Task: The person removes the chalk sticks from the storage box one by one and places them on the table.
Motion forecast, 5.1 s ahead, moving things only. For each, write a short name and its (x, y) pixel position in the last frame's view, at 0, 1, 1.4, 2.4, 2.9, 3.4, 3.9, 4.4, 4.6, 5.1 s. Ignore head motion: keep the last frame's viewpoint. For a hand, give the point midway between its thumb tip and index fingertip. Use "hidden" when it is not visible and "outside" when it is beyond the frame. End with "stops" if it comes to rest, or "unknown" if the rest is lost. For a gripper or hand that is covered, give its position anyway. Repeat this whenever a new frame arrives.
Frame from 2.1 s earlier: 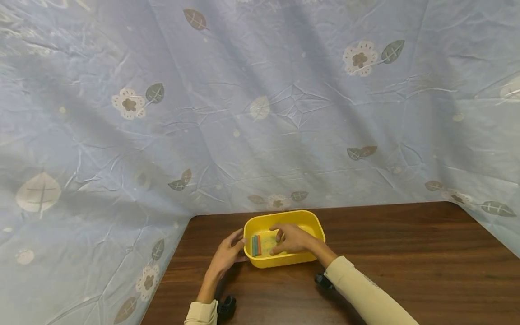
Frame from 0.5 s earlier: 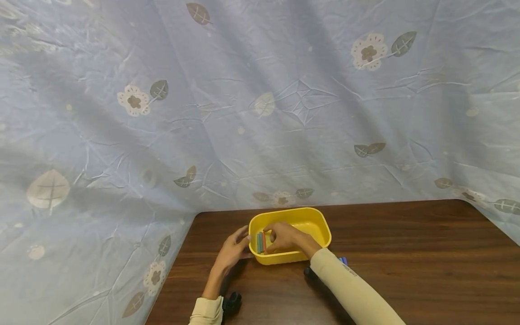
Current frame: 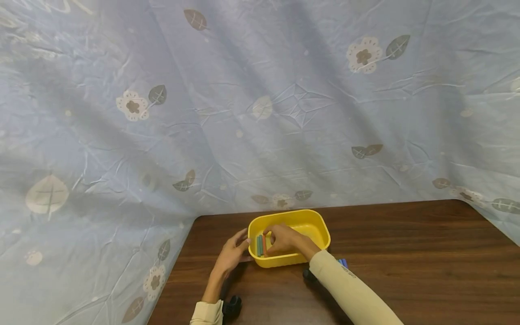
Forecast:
orange chalk stick: (265, 245) (284, 233) (290, 233) (308, 236) (320, 241) (332, 248) (340, 259) (349, 266) (351, 268) (352, 271)
right hand: (263, 243) (282, 231) (287, 231) (306, 234) (317, 240) (329, 246) (337, 256) (346, 263) (347, 266) (349, 270)

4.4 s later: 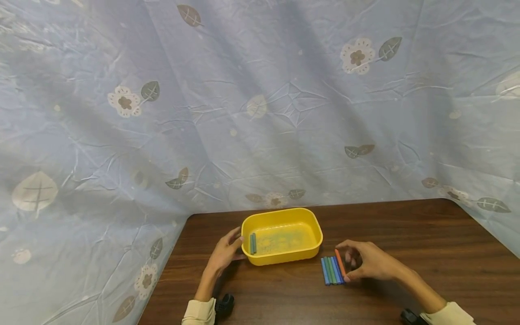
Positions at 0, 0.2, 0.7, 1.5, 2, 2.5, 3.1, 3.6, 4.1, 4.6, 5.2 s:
right hand: (338, 260) (339, 263) (340, 267) (340, 269) (340, 269) (338, 263) (325, 241) (302, 227) (286, 224) (273, 227) (261, 234)

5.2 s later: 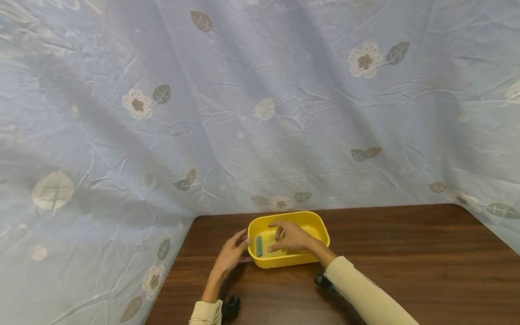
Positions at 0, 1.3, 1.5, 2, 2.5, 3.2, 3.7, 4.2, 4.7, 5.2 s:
green chalk stick: (261, 246) (262, 245) (261, 245) (262, 245) (267, 240) (275, 237) (284, 236) (298, 237) (319, 244) (333, 252)
right hand: (267, 236) (260, 244) (260, 245) (262, 244) (264, 240) (273, 237) (282, 235) (297, 235) (316, 243) (332, 250)

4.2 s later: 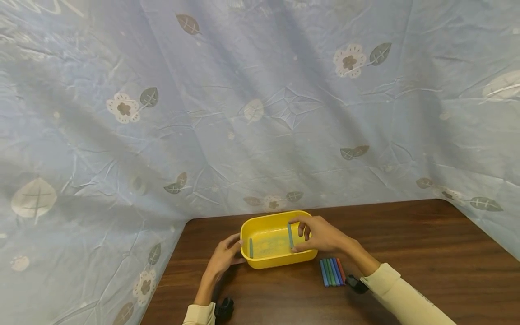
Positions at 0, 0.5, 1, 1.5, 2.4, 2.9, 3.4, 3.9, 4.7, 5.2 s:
green chalk stick: (290, 237) (310, 243) (325, 250) (336, 256) (345, 268) stops
right hand: (289, 235) (308, 242) (323, 248) (334, 255) (343, 266) (343, 269) (339, 261) (309, 240) (265, 233) (254, 241)

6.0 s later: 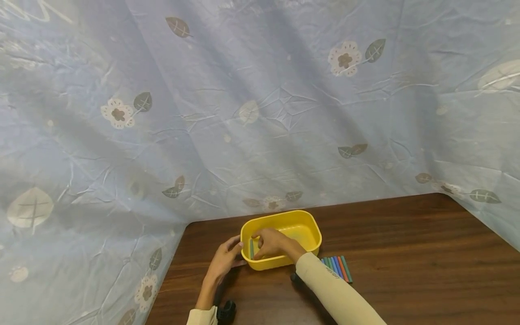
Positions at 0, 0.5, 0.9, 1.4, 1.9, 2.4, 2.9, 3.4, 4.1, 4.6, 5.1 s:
green chalk stick: (252, 249) (252, 249) (252, 249) (253, 247) (261, 247) (269, 244) (278, 241) (288, 236) (307, 238) (324, 244) (339, 251)
right hand: (251, 247) (251, 247) (251, 248) (252, 246) (260, 246) (267, 244) (278, 239) (286, 235) (306, 237) (323, 243) (337, 249)

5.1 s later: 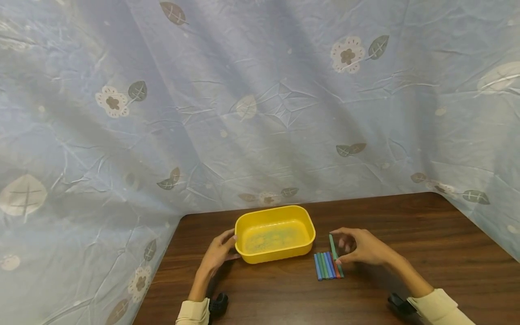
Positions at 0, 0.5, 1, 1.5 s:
green chalk stick: (333, 247) (341, 258) (341, 262) (342, 263)
right hand: (332, 246) (339, 254) (340, 260) (339, 262)

